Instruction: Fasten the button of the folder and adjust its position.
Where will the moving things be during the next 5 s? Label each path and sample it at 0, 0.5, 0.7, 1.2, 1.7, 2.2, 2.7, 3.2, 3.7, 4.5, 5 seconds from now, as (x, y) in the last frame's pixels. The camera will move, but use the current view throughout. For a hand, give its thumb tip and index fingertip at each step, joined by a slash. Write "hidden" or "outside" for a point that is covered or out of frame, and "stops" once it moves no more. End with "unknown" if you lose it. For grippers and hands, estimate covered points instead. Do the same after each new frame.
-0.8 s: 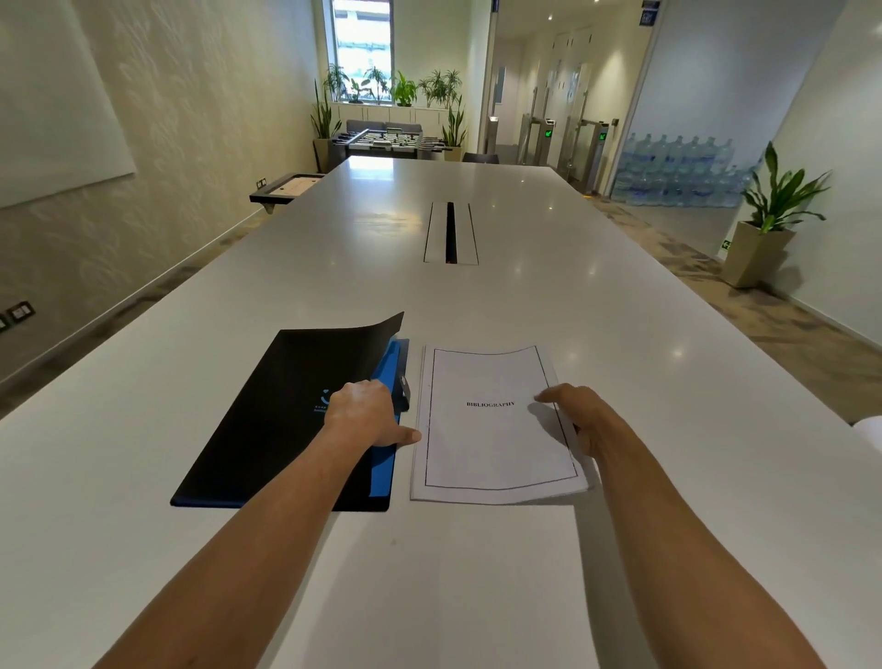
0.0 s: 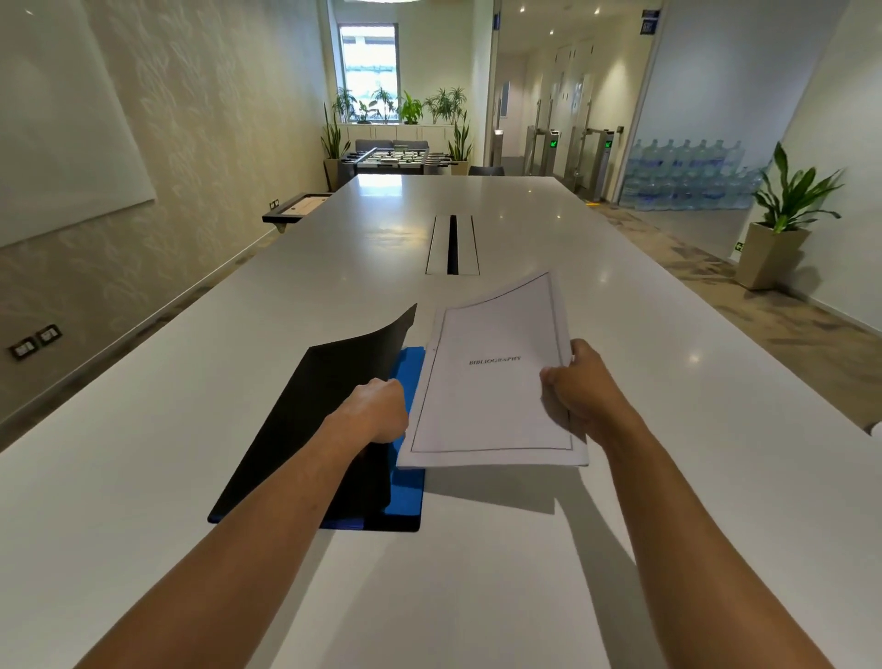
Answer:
black folder with blue dividers: (331, 428) (379, 436) (408, 439) (421, 443) (425, 447) (423, 447) (423, 448) (424, 449) (430, 448) (435, 346) (414, 324)
white printed paper document: (493, 379) (479, 410) (476, 402) (485, 365) hidden hidden hidden hidden hidden hidden hidden
left hand: (394, 412)/(394, 408) (447, 416)/(445, 405) (481, 409)/(471, 397) (491, 404)/(488, 381) (514, 442)/(491, 421) (485, 435)/(488, 417) (487, 435)/(488, 427) (457, 427)/(454, 405) (404, 415)/(363, 399) (378, 339)/(370, 330) (373, 322)/(372, 315)
right hand: (553, 373)/(548, 359) (494, 410)/(500, 384) (462, 432)/(466, 415) (483, 418)/(494, 397) (505, 410)/(517, 403) (488, 433)/(484, 422) (484, 433)/(480, 427) (485, 444)/(502, 432) (492, 442)/(508, 458) (480, 360)/(502, 338) (449, 329)/(467, 321)

